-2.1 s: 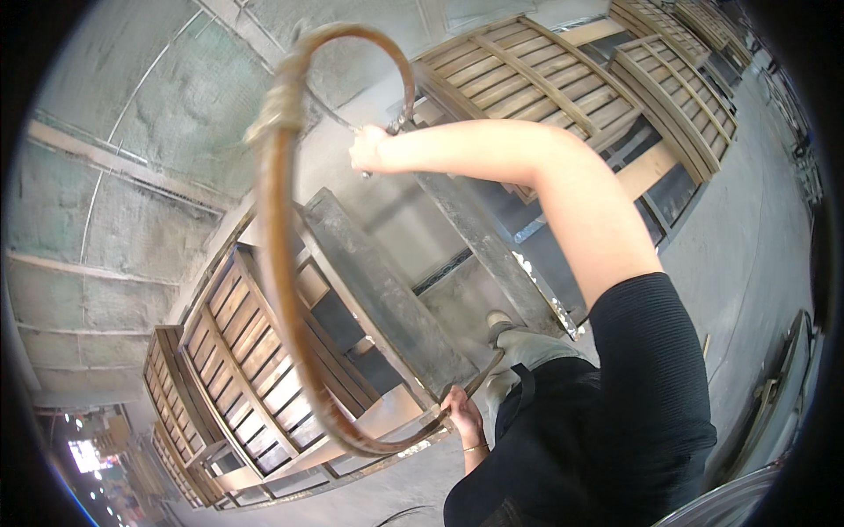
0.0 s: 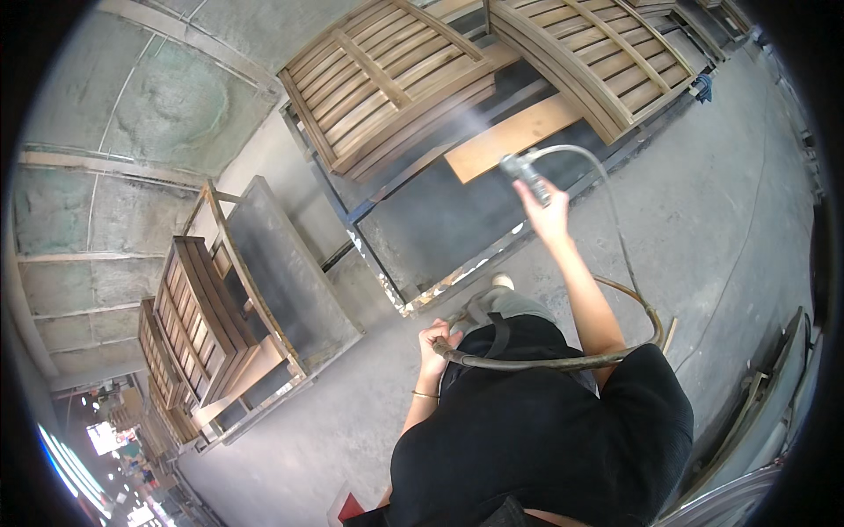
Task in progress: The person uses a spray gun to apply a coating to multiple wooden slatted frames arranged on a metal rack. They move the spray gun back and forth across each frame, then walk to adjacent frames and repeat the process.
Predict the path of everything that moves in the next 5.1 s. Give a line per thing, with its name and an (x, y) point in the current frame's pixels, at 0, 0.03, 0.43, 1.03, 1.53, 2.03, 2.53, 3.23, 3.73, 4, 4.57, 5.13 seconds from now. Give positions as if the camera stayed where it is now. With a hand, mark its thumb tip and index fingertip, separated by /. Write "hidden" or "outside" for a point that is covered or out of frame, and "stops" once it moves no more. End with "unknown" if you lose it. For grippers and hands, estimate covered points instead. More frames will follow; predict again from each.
metal spray gun: (524, 175) (539, 165) (500, 165) (290, 78) outside (333, 48) outside outside (330, 13) outside (296, 11) outside
brown stained spray hose: (609, 358) (613, 355) (635, 330) (634, 128) (619, 176) (552, 338) (647, 324) (611, 189) (555, 86) (601, 49) (469, 26) (527, 15)
left hand: (460, 332)/(437, 341) (463, 330)/(440, 339) (471, 315)/(447, 325) (459, 297)/(445, 314) (406, 306)/(396, 318) (417, 298)/(397, 306) (404, 307)/(385, 316) (423, 299)/(404, 309) (440, 271)/(421, 283) (435, 259)/(418, 274) (418, 242)/(411, 255) (418, 234)/(415, 242)
right hand: (512, 191)/(517, 181) (530, 176)/(535, 169) (495, 177)/(502, 164) (243, 86)/(265, 88) outside (310, 42)/(342, 51) outside outside (314, 5)/(336, 15) outside (279, 10)/(296, 15) outside

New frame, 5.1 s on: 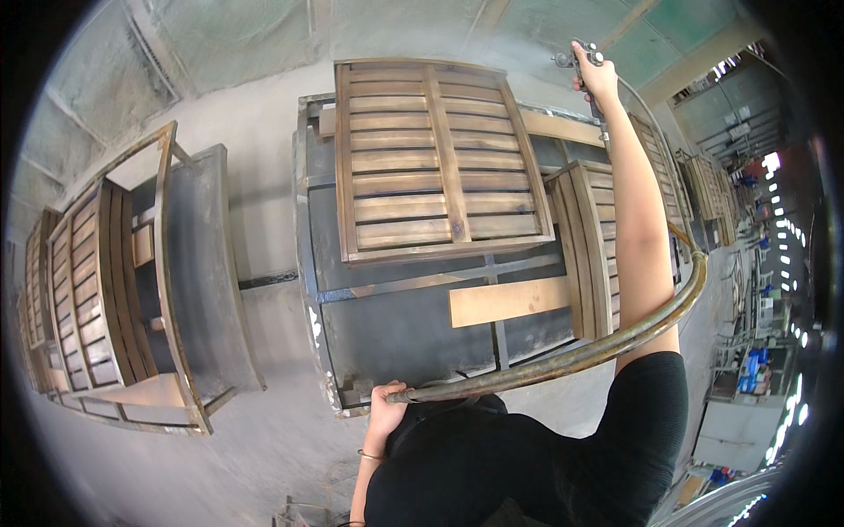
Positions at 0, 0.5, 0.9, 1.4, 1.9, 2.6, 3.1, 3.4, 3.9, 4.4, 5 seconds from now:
metal spray gun: (585, 58) (640, 173) (635, 351) (561, 400) (582, 303) (579, 297) (598, 365) (603, 442) (621, 401) (627, 410) (684, 381)
brown stained spray hose: (657, 321) (675, 425) outside outside (530, 484) (526, 476) (534, 518) outside (607, 506) (638, 493) (659, 476)
left hand: (412, 389)/(406, 394) (429, 407)/(432, 403) (481, 431)/(465, 430) (428, 420)/(407, 421) (399, 409)/(381, 418) (399, 409)/(385, 418) (432, 413)/(417, 415) (491, 417)/(481, 411) (560, 428)/(557, 424) (589, 434)/(588, 432) (596, 434)/(594, 433)
right hand: (570, 44)/(580, 68) (629, 178)/(640, 185) (626, 364)/(642, 350) (554, 401)/(557, 402) (575, 307)/(578, 304) (570, 298)/(578, 297) (593, 366)/(599, 363) (597, 441)/(603, 439) (617, 404)/(621, 399) (624, 414)/(626, 406) (682, 382)/(679, 383)

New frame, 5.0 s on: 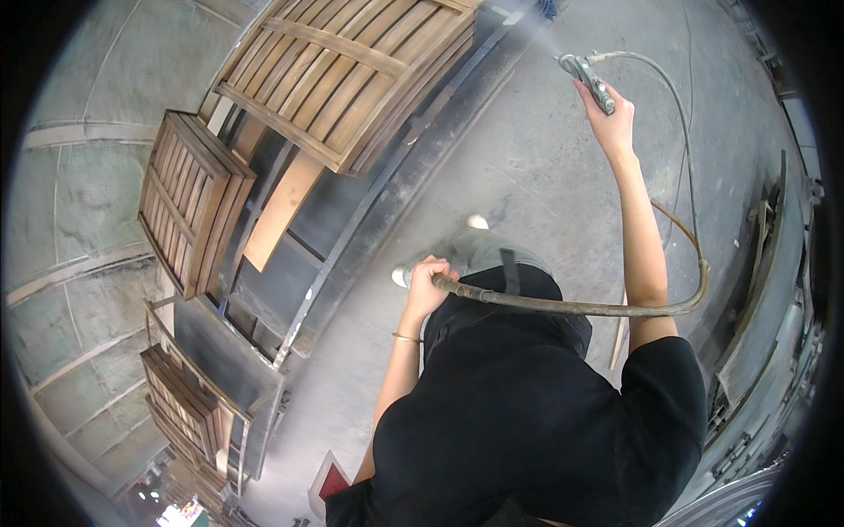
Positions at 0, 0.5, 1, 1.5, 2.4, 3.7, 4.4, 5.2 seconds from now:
metal spray gun: (588, 82) (337, 60) (309, 55) (283, 52) outside outside outside (199, 82)
brown stained spray hose: (666, 311) (740, 234) (663, 90) (604, 381) (626, 141) outside outside outside
left hand: (458, 277)/(437, 282) (489, 229)/(461, 240) (447, 248)/(424, 263) (399, 284)/(374, 287) (366, 220)/(342, 231) (358, 187)/(340, 204) (363, 183)/(349, 203) (363, 199)/(360, 218)
right hand: (579, 87)/(584, 91) (325, 90)/(350, 76) outside (273, 73)/(291, 53) (286, 13)/(308, 4) outside outside (196, 92)/(206, 81)

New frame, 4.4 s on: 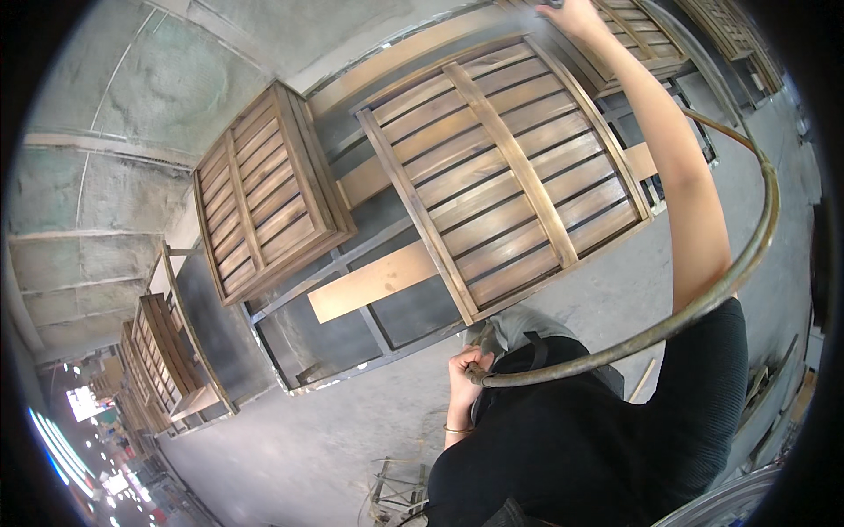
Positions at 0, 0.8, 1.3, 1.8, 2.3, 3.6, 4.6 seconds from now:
metal spray gun: (543, 3) (346, 95) (390, 159) (324, 54) (401, 193) outside outside
brown stained spray hose: (719, 292) (610, 177) (665, 209) (617, 171) (693, 291) (752, 171) (801, 228)
left hand: (492, 354)/(473, 369) (485, 368)/(476, 387) (504, 357)/(490, 375) (506, 363)/(497, 380) (502, 370)/(487, 387) (599, 297)/(585, 309) (617, 284)/(601, 291)
right hand: (542, 8)/(552, 6) (338, 110)/(353, 97) (391, 167)/(400, 164) (319, 70)/(328, 57) (409, 211)/(421, 191) outside (577, 3)/outside

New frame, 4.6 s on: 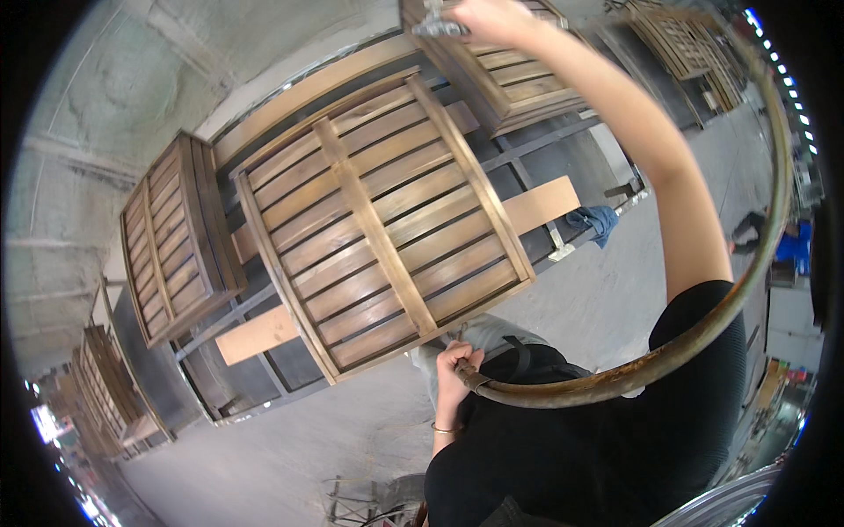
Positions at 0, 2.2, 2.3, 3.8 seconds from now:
metal spray gun: (439, 25) (626, 15) (626, 14) outside
brown stained spray hose: (728, 310) (782, 250) (785, 258) (759, 186)
left hand: (480, 353)/(459, 362) (562, 297)/(541, 305) (561, 299)/(540, 307) (568, 293)/(551, 299)
right hand: (453, 38)/(453, 21) (619, 25)/(625, 20) (618, 23)/(630, 20) outside/(619, 3)

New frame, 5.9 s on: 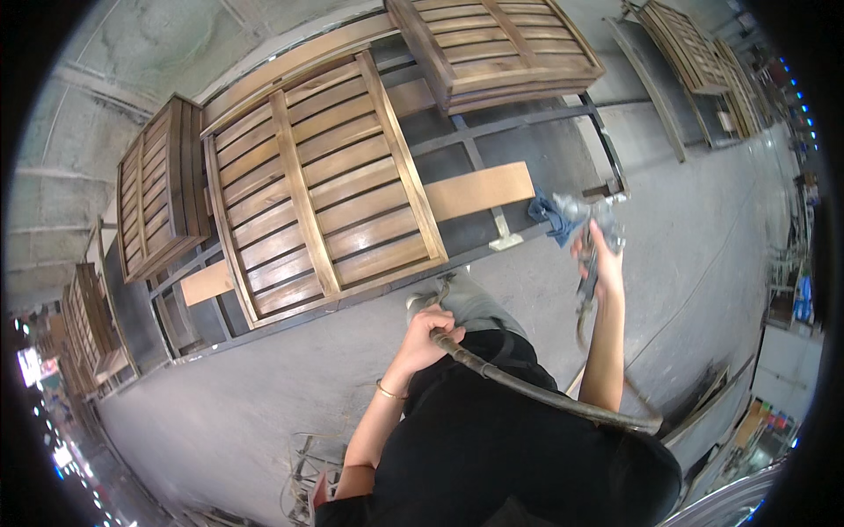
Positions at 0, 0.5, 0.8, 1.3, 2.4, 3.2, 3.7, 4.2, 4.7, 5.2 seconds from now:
metal spray gun: (593, 224) (599, 255) (539, 231) (507, 73) (571, 203) (669, 95) (621, 10) (662, 79) outside (688, 76)
brown stained spray hose: (593, 414) (628, 437) (703, 294) (688, 206) (727, 251) (755, 167) (712, 105) (742, 128) (723, 92) (765, 137)
left hand: (464, 331)/(438, 335) (513, 333)/(503, 333) (547, 294)/(528, 304) (562, 294)/(556, 311) (613, 276)/(606, 271) (693, 205)/(687, 202) (691, 165)/(682, 167) (702, 167)/(695, 165) (696, 155)/(688, 154) (706, 181)/(702, 176)
right hand: (591, 223)/(586, 231) (587, 269)/(589, 272) (550, 238)/(550, 226) (511, 91)/(508, 84) (582, 212)/(572, 199) (674, 104)/(672, 100) (623, 17)/(619, 14) (669, 86)/(662, 80) outside (690, 80)/(689, 76)

